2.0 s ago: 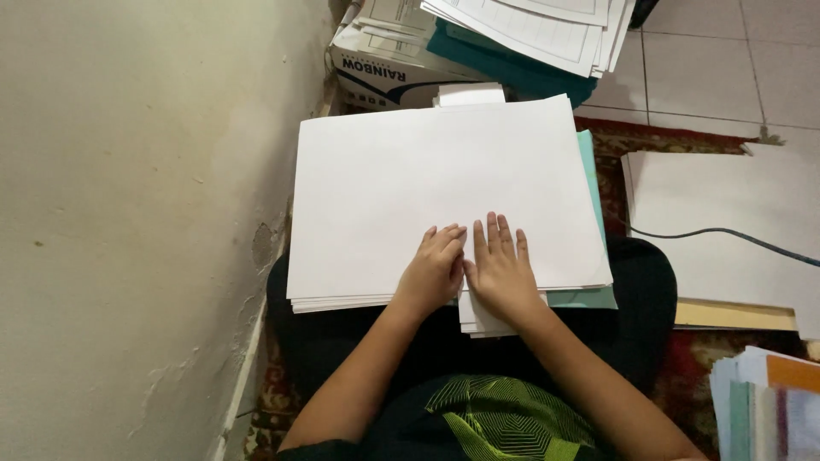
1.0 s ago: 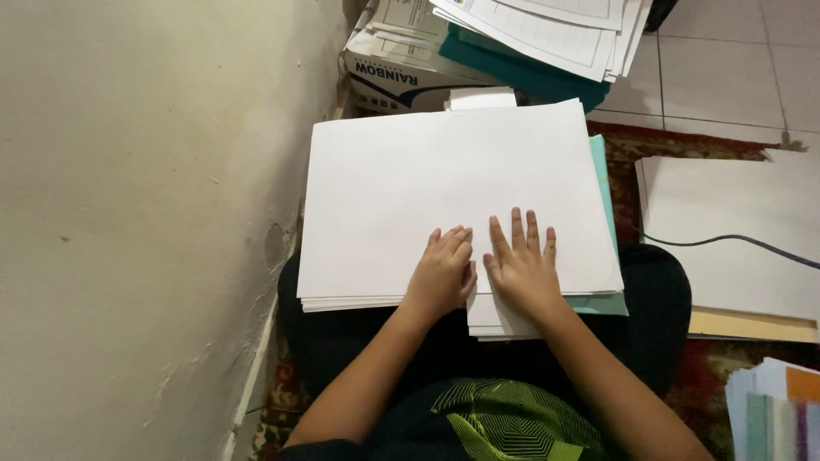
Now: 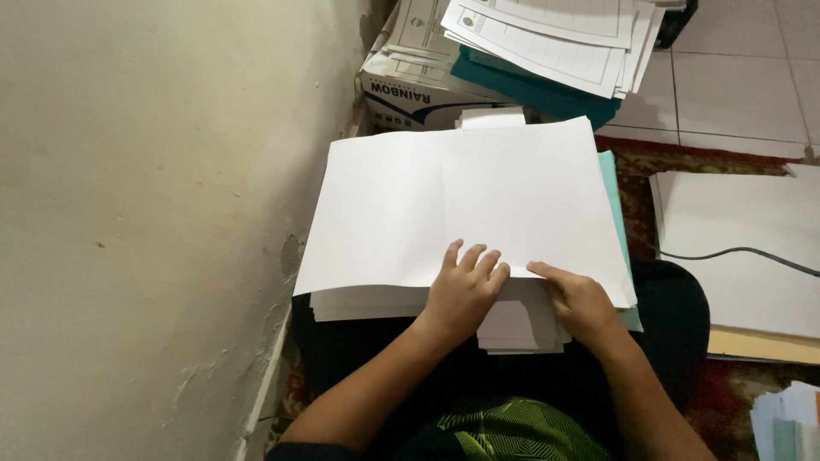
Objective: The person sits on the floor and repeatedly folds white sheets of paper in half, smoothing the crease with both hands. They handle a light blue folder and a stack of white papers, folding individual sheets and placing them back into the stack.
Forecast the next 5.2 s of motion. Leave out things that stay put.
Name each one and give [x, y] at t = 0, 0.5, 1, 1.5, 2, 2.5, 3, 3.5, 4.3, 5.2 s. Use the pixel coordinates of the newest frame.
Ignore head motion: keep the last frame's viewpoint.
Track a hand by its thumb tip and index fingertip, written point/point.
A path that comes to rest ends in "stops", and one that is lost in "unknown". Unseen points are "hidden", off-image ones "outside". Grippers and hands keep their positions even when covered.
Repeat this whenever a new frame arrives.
white paper folder sheet: [461, 205] [434, 204] [402, 219] [430, 226] [416, 221] stops
left hand: [494, 278]/[501, 271] [480, 279]/[484, 280] [455, 292]/[462, 275] [464, 306]/[486, 281] [489, 309]/[510, 280] [491, 313]/[516, 289] stops
right hand: [545, 283]/[527, 267] [520, 292]/[509, 282] [485, 304]/[474, 289] [547, 288]/[561, 238] [522, 281]/[526, 249] [514, 269]/[531, 239] [517, 226]/[536, 199] [520, 239]/[535, 212] [520, 203]/[537, 180] [520, 220]/[537, 195]

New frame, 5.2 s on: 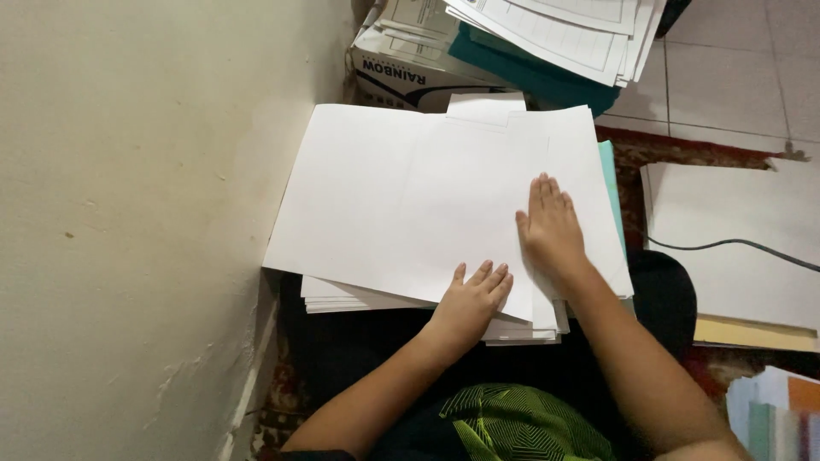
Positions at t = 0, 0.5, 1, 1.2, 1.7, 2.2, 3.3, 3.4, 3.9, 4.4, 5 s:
white paper folder sheet: [410, 205] [409, 203] [410, 203] [420, 194] [514, 218] [478, 217] stops
left hand: [489, 301]/[513, 277] [488, 301]/[512, 277] [494, 290]/[516, 268] [484, 286]/[502, 270] [384, 236]/[372, 248] [396, 184]/[371, 163] [469, 186]/[464, 160] [471, 189]/[470, 163] [474, 188]/[460, 162] [492, 196]/[469, 165] [490, 196]/[470, 164]
right hand: [520, 209]/[536, 184] [522, 167]/[538, 144] [533, 209]/[536, 191] [617, 192]/[579, 192] [643, 190]/[630, 184] [555, 214]/[578, 197] [478, 239]/[485, 206] [474, 223]/[480, 192] [524, 183]/[544, 160] [545, 215]/[563, 186] [558, 239]/[570, 207]

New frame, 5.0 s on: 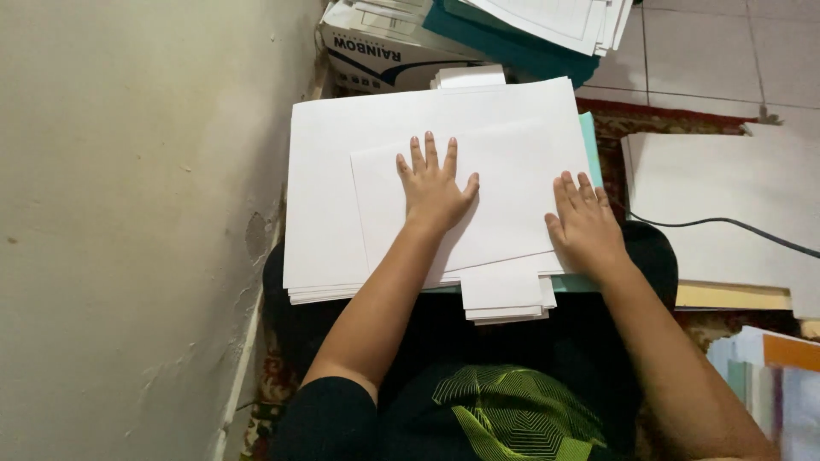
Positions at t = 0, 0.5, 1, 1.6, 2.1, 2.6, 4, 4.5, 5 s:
left hand: [475, 175]/[453, 143] [459, 173]/[450, 144] [398, 232]/[377, 204] [399, 173]/[369, 152] [441, 166]/[436, 142] [414, 247]/[386, 221] [379, 159]/[360, 136] [433, 253]/[416, 220] [404, 166]/[383, 143]
right hand: [546, 215]/[557, 182] [458, 167]/[471, 136] [502, 193]/[526, 163] [512, 198]/[536, 167] [478, 168]/[477, 137] [500, 225]/[516, 188] [502, 141]/[521, 114] [494, 240]/[522, 205] [524, 219]/[552, 192]

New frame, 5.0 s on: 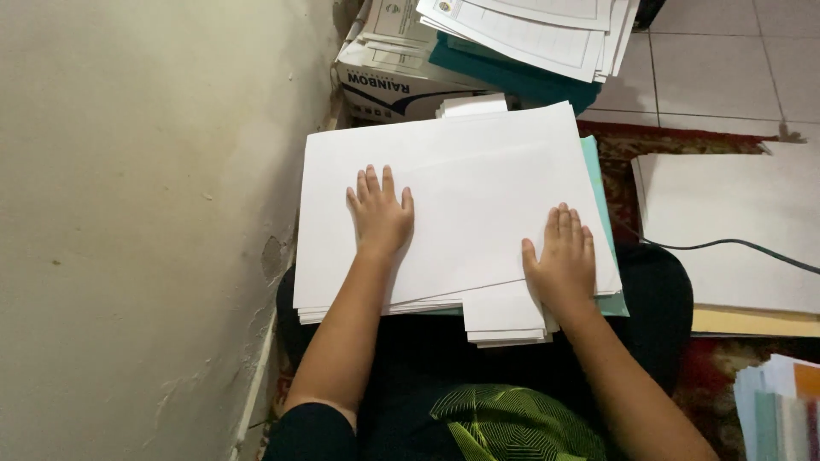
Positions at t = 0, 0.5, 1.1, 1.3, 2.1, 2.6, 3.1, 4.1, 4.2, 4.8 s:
white paper folder sheet: [468, 220] [467, 219] [479, 213] [488, 184] [471, 193] [488, 129] [572, 44] [507, 24] stops
left hand: [408, 190]/[389, 170] [412, 238]/[390, 210] [469, 302]/[450, 242] [434, 258]/[441, 223] [417, 236]/[395, 218] [447, 209]/[439, 188] [470, 198]/[478, 196] [468, 204]/[472, 203] [468, 205]/[472, 201] [476, 245]/[480, 228]
right hand: [523, 241]/[552, 214] [547, 252]/[578, 224] [584, 225]/[576, 213] [620, 209]/[577, 195] [536, 258]/[532, 249] [565, 232]/[570, 214] [607, 114]/[634, 95] [541, 186]/[528, 178] [536, 241]/[526, 231] [506, 344]/[508, 297]

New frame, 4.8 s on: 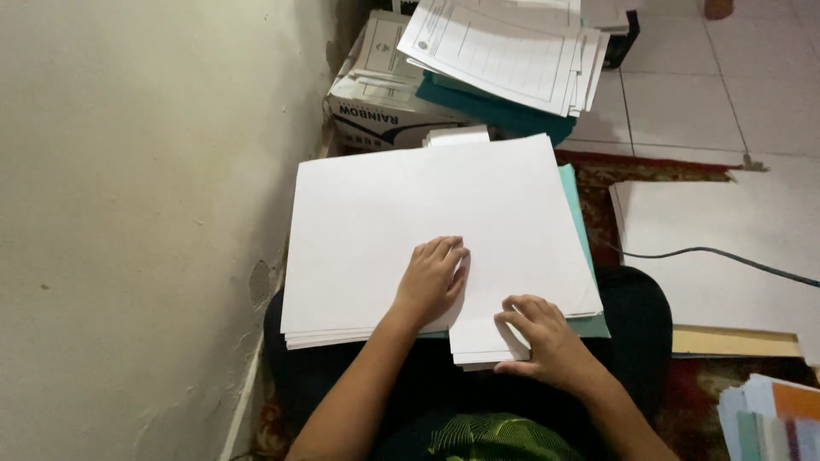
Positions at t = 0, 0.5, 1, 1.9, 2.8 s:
left hand: [464, 273]/[468, 256] [458, 270]/[464, 258] [465, 279]/[470, 259] [453, 356]/[467, 322] [447, 314]/[453, 312]
right hand: [496, 372]/[497, 323] [499, 368]/[493, 322] [489, 369]/[483, 321] [493, 376]/[483, 322] [504, 319]/[501, 319]

